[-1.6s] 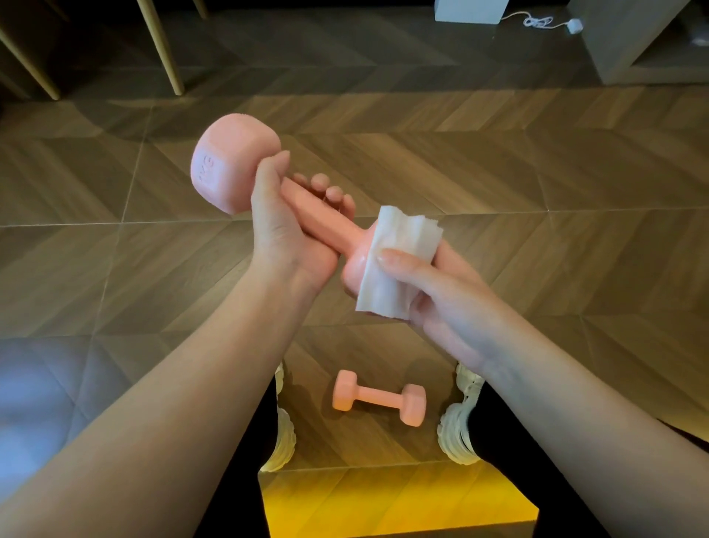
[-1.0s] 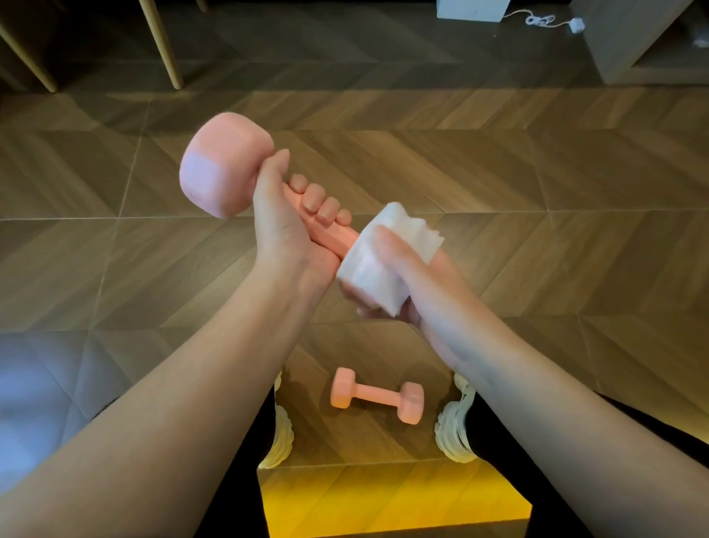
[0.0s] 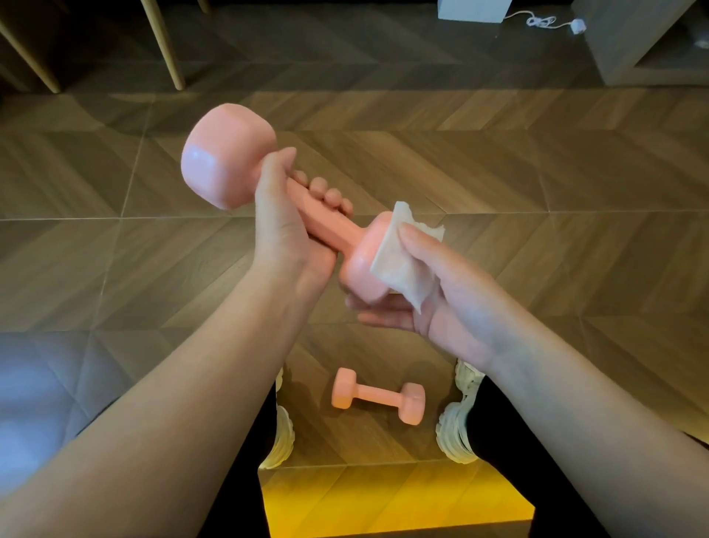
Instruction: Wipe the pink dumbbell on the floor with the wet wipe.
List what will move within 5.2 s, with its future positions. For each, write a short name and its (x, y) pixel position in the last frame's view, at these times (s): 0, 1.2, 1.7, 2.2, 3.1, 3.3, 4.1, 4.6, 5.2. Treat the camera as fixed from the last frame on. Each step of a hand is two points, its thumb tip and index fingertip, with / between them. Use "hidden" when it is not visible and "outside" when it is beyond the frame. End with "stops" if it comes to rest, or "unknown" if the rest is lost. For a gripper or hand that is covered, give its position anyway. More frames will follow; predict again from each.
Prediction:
white wet wipe: (405, 255) (392, 251) (399, 247) (394, 259) (399, 245) (397, 250) (399, 247) (387, 246) (401, 252)
left hand: (299, 151)/(300, 183) (314, 165)/(302, 191) (308, 157)/(300, 182) (308, 164)/(296, 191) (307, 162)/(294, 188) (315, 154)/(306, 180) (316, 159)/(303, 185) (308, 159)/(296, 187) (317, 155)/(299, 185)
right hand: (391, 235)/(367, 235) (379, 230)/(373, 229) (386, 230)/(369, 225) (376, 261)/(375, 211) (389, 237)/(362, 233) (376, 246)/(369, 224) (388, 219)/(377, 220) (380, 226)/(383, 212) (397, 228)/(367, 232)

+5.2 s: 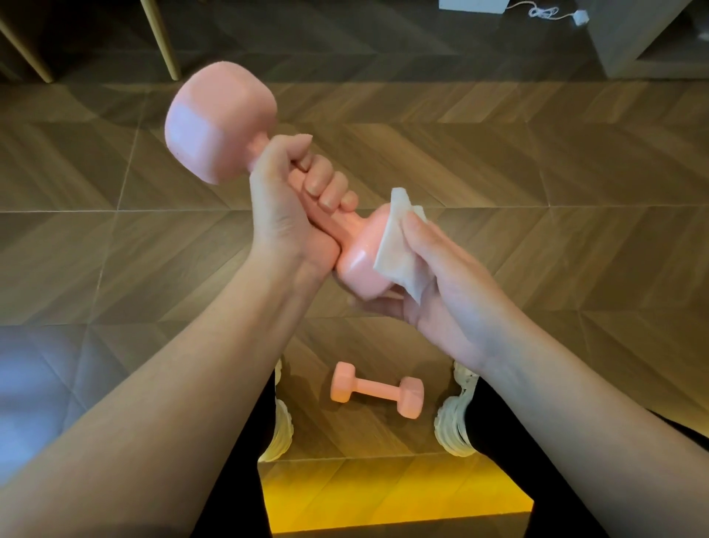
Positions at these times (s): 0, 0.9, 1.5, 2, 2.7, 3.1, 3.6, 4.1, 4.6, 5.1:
pink dumbbell: (302, 190) (309, 201) (330, 219) (339, 209) (333, 226) (332, 219) (332, 223) (336, 225) (336, 218) (332, 226)
white wet wipe: (402, 244) (380, 254) (380, 269) (397, 264) (382, 280) (390, 276) (388, 271) (378, 270) (391, 264) (373, 270)
left hand: (316, 144)/(299, 174) (327, 161)/(309, 182) (360, 181)/(341, 202) (370, 166)/(358, 182) (362, 181)/(348, 195) (360, 179)/(344, 185) (360, 175)/(346, 184) (362, 179)/(348, 192) (364, 171)/(348, 182) (359, 178)/(343, 191)
right hand: (399, 220)/(367, 224) (400, 298)/(375, 239) (352, 341)/(362, 267) (379, 303)/(382, 255) (370, 328)/(372, 280) (363, 326)/(376, 276) (372, 316)/(378, 270) (358, 335)/(368, 278) (381, 308)/(382, 262) (359, 330)/(361, 277)

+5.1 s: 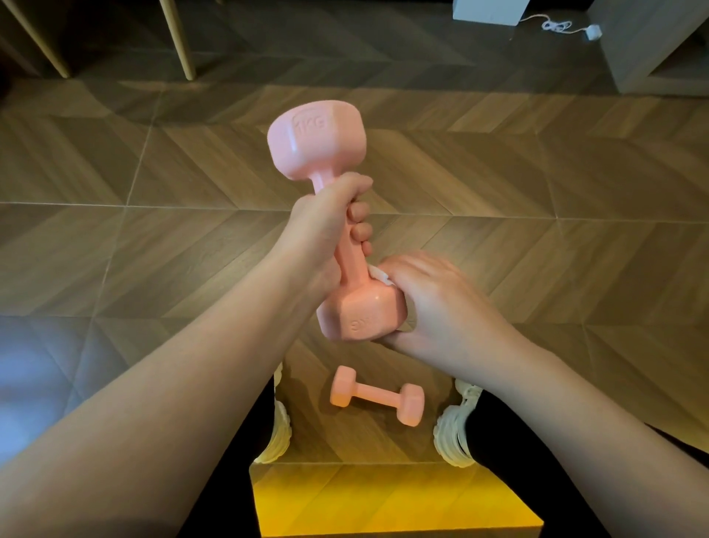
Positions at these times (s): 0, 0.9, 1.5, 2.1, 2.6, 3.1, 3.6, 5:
pink dumbbell: (342, 230) (343, 224) (341, 224) (345, 223) (349, 226) (345, 236) (347, 230) (357, 228)
white wet wipe: (381, 275) (382, 277) (380, 271) (394, 272) (398, 274) (390, 284) (397, 273) (402, 272)
left hand: (371, 183)/(355, 196) (373, 184)/(361, 199) (367, 174)/(351, 193) (374, 172)/(352, 193) (378, 180)/(361, 200) (378, 188)/(356, 204) (368, 176)/(354, 200) (385, 191)/(374, 202)
right hand: (365, 335)/(369, 282) (374, 326)/(374, 275) (369, 327)/(369, 272) (380, 319)/(374, 272) (395, 323)/(382, 274) (384, 336)/(376, 287) (377, 336)/(384, 275) (397, 317)/(399, 274)

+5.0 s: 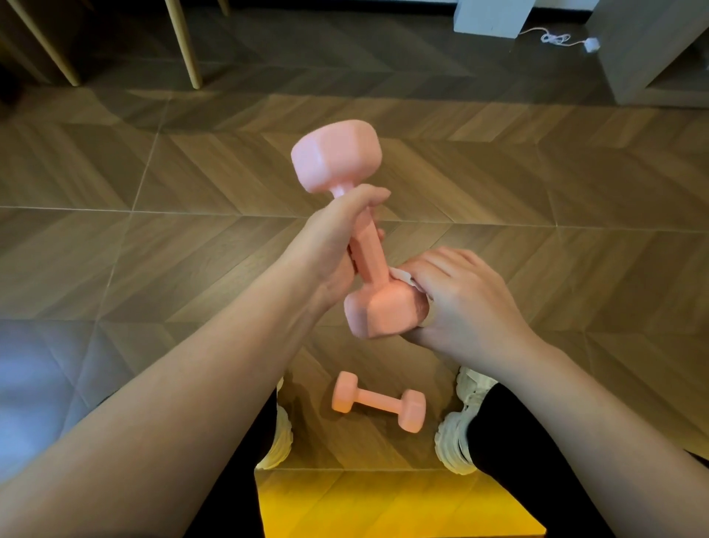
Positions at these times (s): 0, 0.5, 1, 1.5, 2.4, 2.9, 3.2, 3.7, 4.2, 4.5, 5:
pink dumbbell: (362, 235) (356, 246) (343, 231) (328, 220) (340, 220) (344, 251) (351, 282) (355, 275) (360, 274) (359, 271) (354, 266)
white wet wipe: (405, 278) (408, 289) (398, 272) (397, 247) (407, 256) (432, 262) (466, 221) (449, 221) (450, 215) (455, 220) (452, 224)
left hand: (390, 200)/(379, 211) (385, 209)/(374, 219) (366, 186)/(350, 205) (340, 171)/(327, 195) (356, 179)/(338, 197) (388, 221)/(371, 229) (400, 218)/(383, 257) (417, 251)/(383, 272) (426, 244)/(390, 269) (426, 234)/(394, 261) (423, 227)/(388, 256)
right hand: (401, 323)/(403, 280) (391, 329)/(397, 289) (367, 330)/(376, 270) (376, 313)/(392, 263) (387, 317)/(373, 259) (440, 268)/(424, 271) (477, 231)/(470, 252) (461, 242)/(434, 215) (460, 236)/(434, 211) (467, 239)/(443, 210) (464, 246)/(452, 204)

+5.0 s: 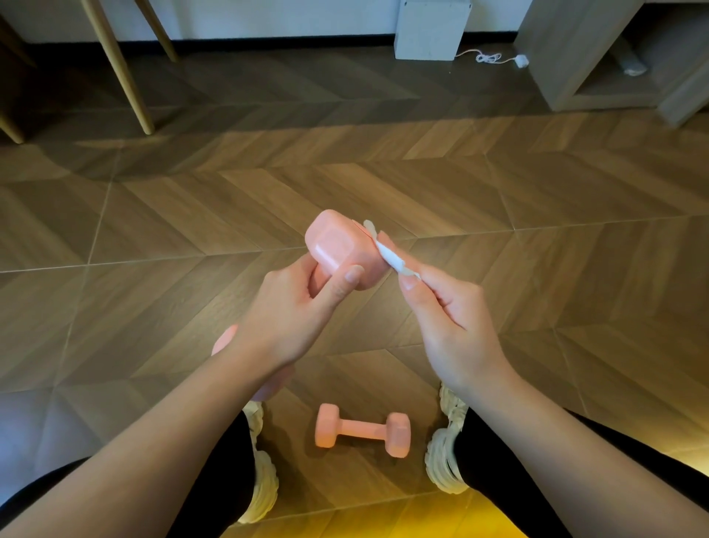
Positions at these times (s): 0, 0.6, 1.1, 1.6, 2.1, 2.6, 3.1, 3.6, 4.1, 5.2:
pink dumbbell: (297, 308) (306, 311) (306, 316) (308, 317) (310, 323) (311, 322) (309, 322) (311, 314) (307, 318) (295, 314)
white wet wipe: (389, 254) (397, 237) (385, 247) (388, 248) (391, 250) (390, 245) (385, 250) (396, 255) (388, 255) (386, 256)
left hand: (356, 264)/(334, 291) (370, 281)/(336, 303) (382, 305)/(352, 314) (385, 300)/(358, 317) (380, 295)/(360, 317) (375, 287)/(351, 314) (370, 275)/(347, 307) (358, 260)/(333, 299) (359, 262)/(330, 300) (370, 296)/(335, 310)
right hand: (404, 274)/(386, 235) (411, 256)/(377, 251) (406, 260)/(377, 235) (407, 260)/(377, 238) (409, 259)/(376, 245) (409, 260)/(376, 246) (408, 270)/(378, 269) (412, 263)/(378, 249) (403, 268)/(369, 250) (401, 273)/(376, 291)

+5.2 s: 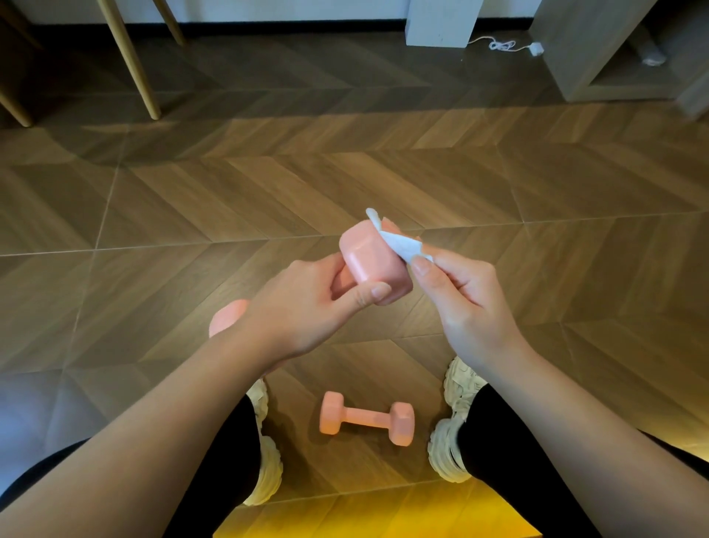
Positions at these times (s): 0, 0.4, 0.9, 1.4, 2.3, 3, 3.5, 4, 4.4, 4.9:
pink dumbbell: (307, 298) (310, 292) (314, 297) (301, 290) (333, 243) (270, 251) (285, 248) (267, 246) (275, 247) (272, 252)
white wet wipe: (400, 242) (411, 239) (413, 233) (405, 233) (433, 275) (351, 263) (364, 291) (349, 287) (358, 284) (359, 281)
left hand: (384, 281)/(347, 296) (363, 252)/(340, 283) (391, 294)/(365, 299) (388, 293)/(346, 287) (362, 282)/(338, 302) (280, 210)/(267, 232) (296, 208)/(279, 231) (279, 208)/(263, 231) (291, 209)/(275, 231) (270, 206)/(259, 229)
right hand: (415, 259)/(388, 277) (424, 254)/(393, 243) (423, 245)/(403, 252) (397, 249)/(387, 274) (400, 255)/(393, 264) (337, 294)/(344, 241) (349, 281)/(342, 265) (331, 275)/(329, 264) (341, 259)/(331, 272) (344, 258)/(336, 252)

